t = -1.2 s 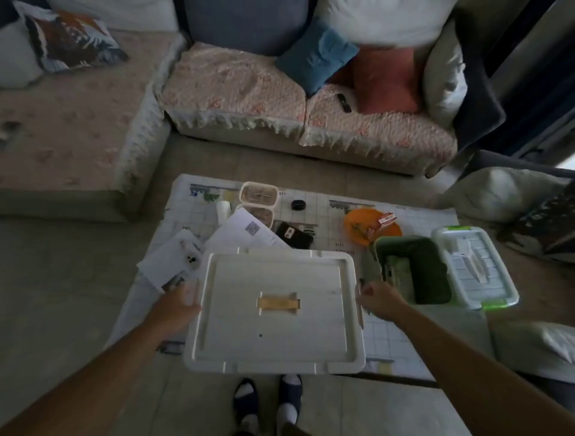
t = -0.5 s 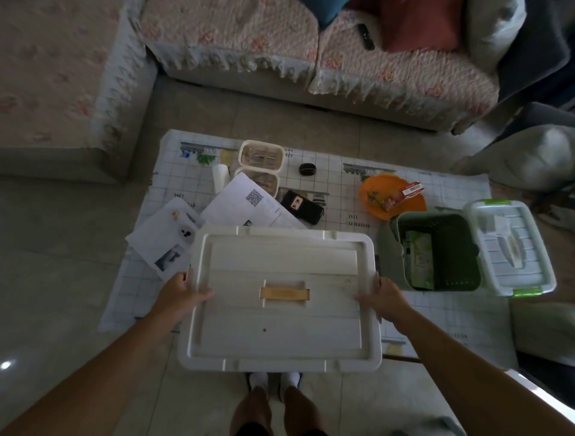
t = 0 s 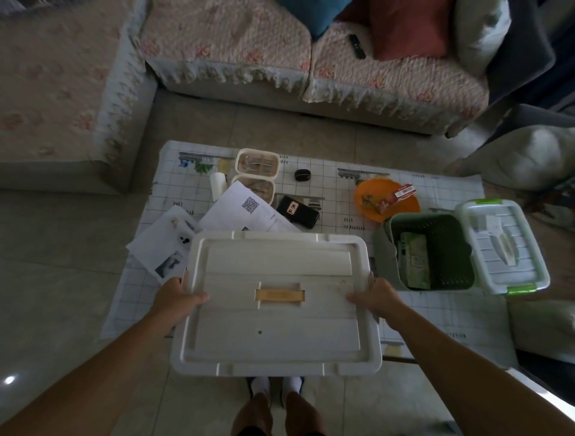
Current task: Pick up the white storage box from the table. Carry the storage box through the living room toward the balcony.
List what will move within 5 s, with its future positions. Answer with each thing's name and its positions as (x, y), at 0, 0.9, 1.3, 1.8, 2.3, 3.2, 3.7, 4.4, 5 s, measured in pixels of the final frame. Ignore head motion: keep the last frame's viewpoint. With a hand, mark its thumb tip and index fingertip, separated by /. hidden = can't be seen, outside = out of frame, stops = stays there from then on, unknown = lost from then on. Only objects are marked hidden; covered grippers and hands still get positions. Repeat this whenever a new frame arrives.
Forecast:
white storage box with tan handle: (279, 300) (329, 322) (397, 386) outside outside outside outside outside outside
left hand: (210, 296)/(195, 292) (245, 295)/(218, 267) (319, 316)/(294, 278) (507, 422)/(470, 352) outside outside outside outside outside
right hand: (345, 298)/(364, 289) (419, 343)/(444, 332) outside outside outside outside outside outside outside

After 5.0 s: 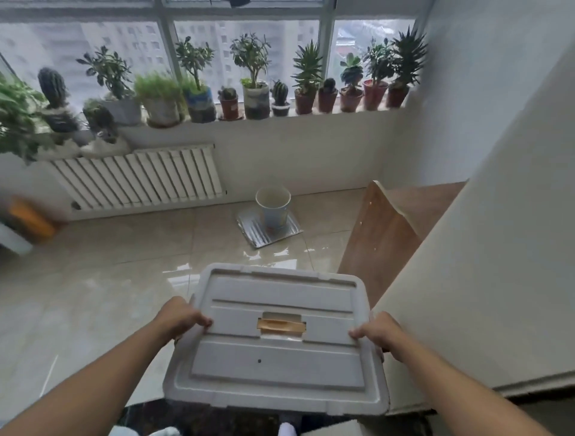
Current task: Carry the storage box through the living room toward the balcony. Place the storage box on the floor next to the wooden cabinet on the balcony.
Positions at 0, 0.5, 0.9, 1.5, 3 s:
white storage box with tan handle: (280, 333) (290, 258) (290, 232) (308, 240) (316, 297)
left hand: (214, 325)/(193, 324) (244, 239)/(232, 233) (261, 209)/(254, 202) (295, 210)/(290, 205) (310, 272)/(309, 267)
right hand: (349, 333)/(365, 325) (341, 273)/(362, 277) (328, 261)/(337, 263) (329, 274)/(339, 290) (326, 326)/(329, 332)

